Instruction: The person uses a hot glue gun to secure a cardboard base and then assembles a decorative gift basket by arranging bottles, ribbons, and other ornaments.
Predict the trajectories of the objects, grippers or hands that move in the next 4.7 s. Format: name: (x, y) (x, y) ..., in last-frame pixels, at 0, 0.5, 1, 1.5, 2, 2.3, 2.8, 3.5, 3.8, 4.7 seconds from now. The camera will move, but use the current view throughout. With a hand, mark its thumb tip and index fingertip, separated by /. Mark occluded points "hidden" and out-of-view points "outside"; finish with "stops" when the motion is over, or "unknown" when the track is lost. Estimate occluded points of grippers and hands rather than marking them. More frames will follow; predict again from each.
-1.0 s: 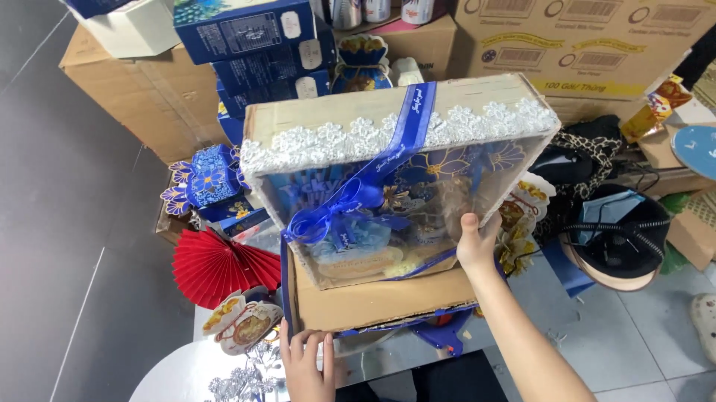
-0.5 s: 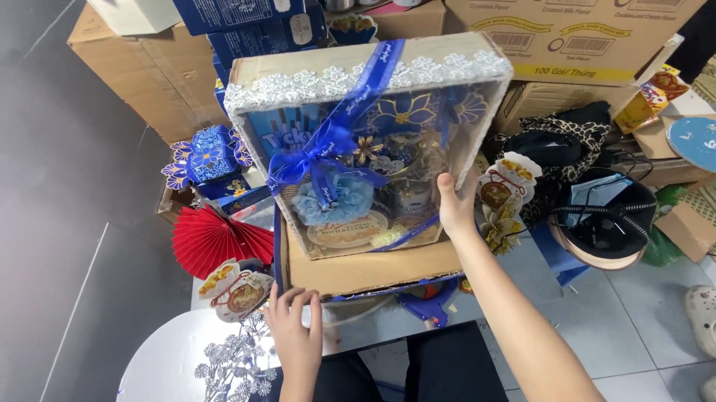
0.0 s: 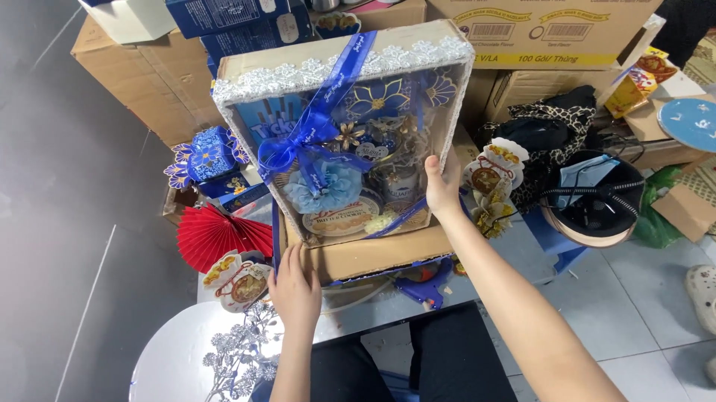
left hand: (309, 268)/(300, 243) (313, 265)/(309, 250) (324, 266)/(310, 251) (322, 266)/(306, 249) (332, 246)/(308, 248) (332, 246)/(309, 251) (331, 246)/(309, 249) (331, 253)/(306, 241) (331, 251)/(310, 236) (324, 248)/(295, 225)
right hand: (433, 159)/(433, 128) (437, 141)/(422, 128) (439, 148)/(443, 132) (421, 189)/(433, 171) (406, 213)/(428, 187) (418, 208)/(430, 188) (406, 221)/(432, 193) (404, 225)/(427, 195) (408, 228)/(430, 210) (409, 233)/(430, 213)

